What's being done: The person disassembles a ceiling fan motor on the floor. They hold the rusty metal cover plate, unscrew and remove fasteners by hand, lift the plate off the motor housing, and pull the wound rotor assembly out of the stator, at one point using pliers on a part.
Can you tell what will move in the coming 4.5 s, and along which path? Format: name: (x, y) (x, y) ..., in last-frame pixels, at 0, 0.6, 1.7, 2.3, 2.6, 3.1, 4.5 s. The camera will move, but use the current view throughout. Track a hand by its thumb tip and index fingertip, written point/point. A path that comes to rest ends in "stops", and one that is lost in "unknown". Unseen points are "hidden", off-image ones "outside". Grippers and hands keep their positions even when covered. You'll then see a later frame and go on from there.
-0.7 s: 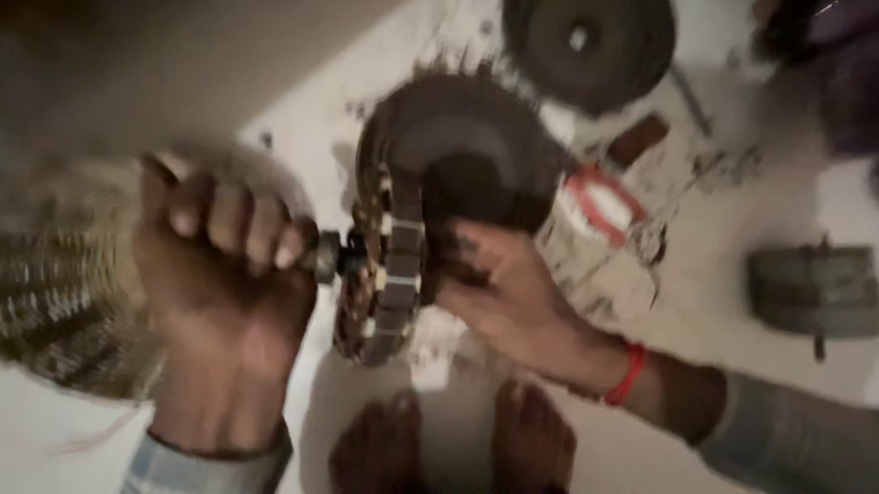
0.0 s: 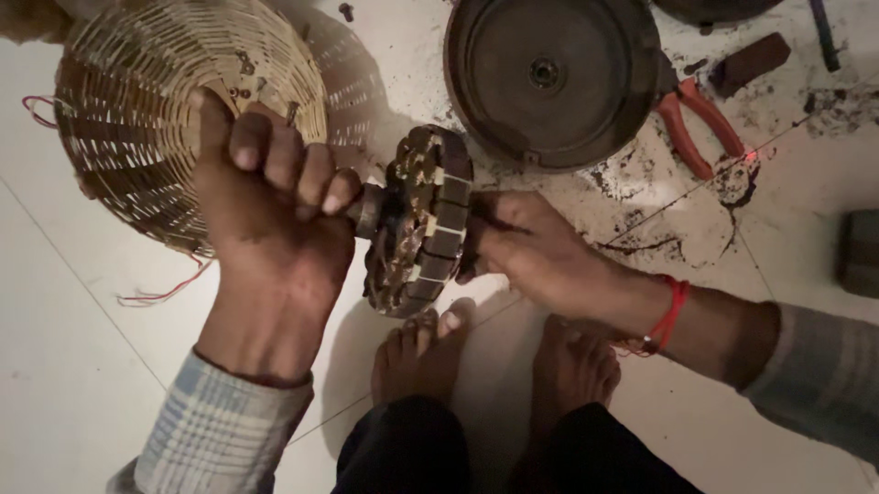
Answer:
wound fan motor core with shaft and yellow wire: (419, 222) (427, 210) (417, 186) (439, 178) (438, 164) (462, 150) (568, 9)
left hand: (187, 102)/(245, 175) (214, 105)/(261, 164) (205, 92)/(251, 146) (224, 63)/(263, 126) (220, 50)/(263, 114) (239, 1)/(283, 82) outside/(619, 14)
right hand: (461, 233)/(440, 240) (469, 227)/(435, 209) (458, 177)/(424, 183) (465, 161)/(426, 192) (465, 156)/(447, 158) (489, 153)/(454, 144) outside/(590, 6)

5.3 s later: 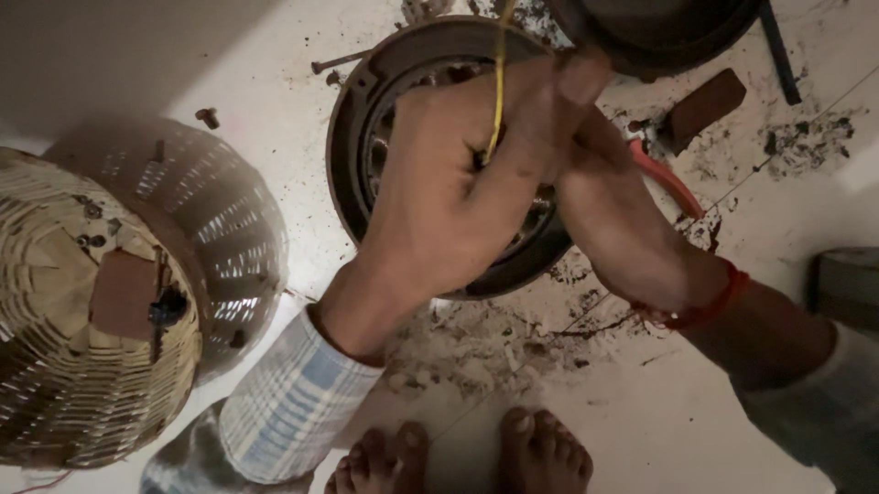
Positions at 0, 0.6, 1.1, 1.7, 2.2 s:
wound fan motor core with shaft and yellow wire: (464, 162) (468, 176) (471, 188) stops
left hand: (542, 96)/(542, 159) (496, 195)/(502, 135) (532, 205)/(516, 156) (518, 183)/(530, 113) (520, 189)/(536, 111)
right hand: (539, 138)/(521, 112) (527, 117)/(507, 76) (544, 145)/(512, 76) (547, 141)/(533, 115) (554, 164)/(516, 103)

